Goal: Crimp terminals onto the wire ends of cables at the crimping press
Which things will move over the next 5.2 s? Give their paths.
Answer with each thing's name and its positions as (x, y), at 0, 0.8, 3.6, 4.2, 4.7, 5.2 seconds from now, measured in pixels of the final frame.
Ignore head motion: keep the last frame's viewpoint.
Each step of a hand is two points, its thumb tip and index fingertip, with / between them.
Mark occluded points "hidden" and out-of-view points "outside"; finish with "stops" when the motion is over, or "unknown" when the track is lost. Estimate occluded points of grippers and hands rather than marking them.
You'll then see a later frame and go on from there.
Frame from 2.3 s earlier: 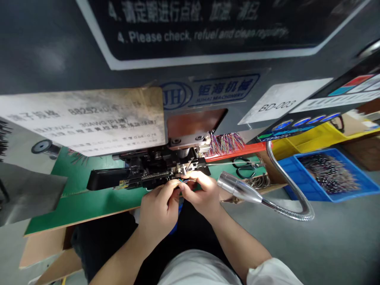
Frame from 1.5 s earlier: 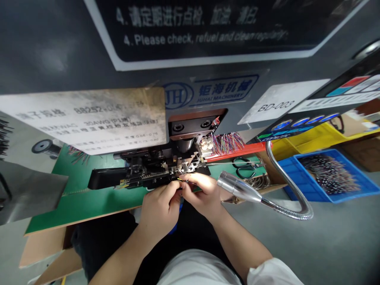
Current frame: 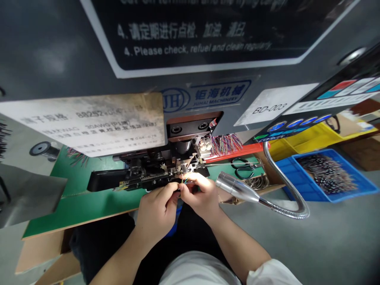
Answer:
short multicolored wire cable: hidden hidden (92, 178) (152, 221) (158, 222) (173, 213)
left hand: (175, 192)/(180, 190) (176, 194)/(181, 189) (91, 190)/(95, 185) (151, 231)/(150, 219) (154, 218)/(157, 218) (167, 215)/(174, 208)
right hand: (182, 185)/(178, 179) (182, 198)/(186, 188) (148, 242)/(144, 244) (150, 222)/(154, 221) (158, 222)/(161, 218) (172, 212)/(175, 209)

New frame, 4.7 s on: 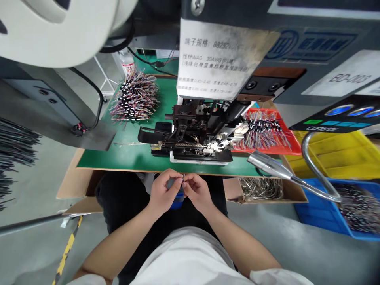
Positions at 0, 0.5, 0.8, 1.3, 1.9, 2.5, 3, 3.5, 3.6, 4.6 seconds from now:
short multicolored wire cable: (182, 183) (197, 180) (200, 180) (200, 178) (201, 176) (215, 164) (208, 161) stops
left hand: (180, 178)/(182, 180) (191, 180)/(199, 175) (199, 186)/(205, 177) (199, 181)/(203, 178) (199, 180)/(202, 177) (219, 167)/(216, 166) (208, 167)/(209, 163) (206, 165)/(209, 165) (206, 165)/(209, 165) (207, 166)/(210, 160)
right hand: (182, 183)/(183, 183) (197, 178)/(198, 178) (202, 177)/(202, 177) (202, 173)/(205, 177) (203, 170)/(207, 174) (221, 159)/(222, 167) (212, 155)/(212, 159) (211, 154)/(211, 153) (210, 155)/(209, 151) (211, 155)/(211, 158)

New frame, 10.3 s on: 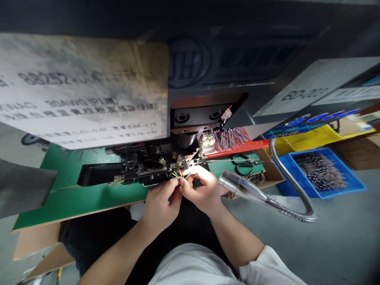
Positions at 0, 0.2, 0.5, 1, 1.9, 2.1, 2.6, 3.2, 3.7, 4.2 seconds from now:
right hand: (183, 180)/(181, 178) (184, 181)/(180, 181) (181, 179)/(179, 178) (181, 180)/(180, 178) (182, 177)/(178, 175) (181, 178)/(179, 175) (182, 179)/(178, 176) (181, 179)/(186, 184) (185, 180)/(179, 178) (184, 181)/(178, 177)

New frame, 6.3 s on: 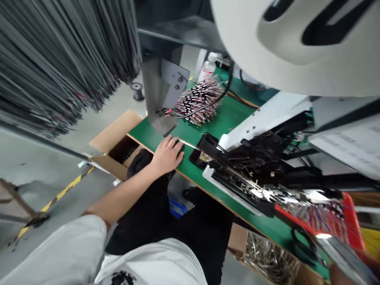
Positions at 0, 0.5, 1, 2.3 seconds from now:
short multicolored wire cable: hidden (187, 114) hidden (217, 206)
left hand: (183, 152)/(185, 140) (188, 117)/(184, 121) unknown

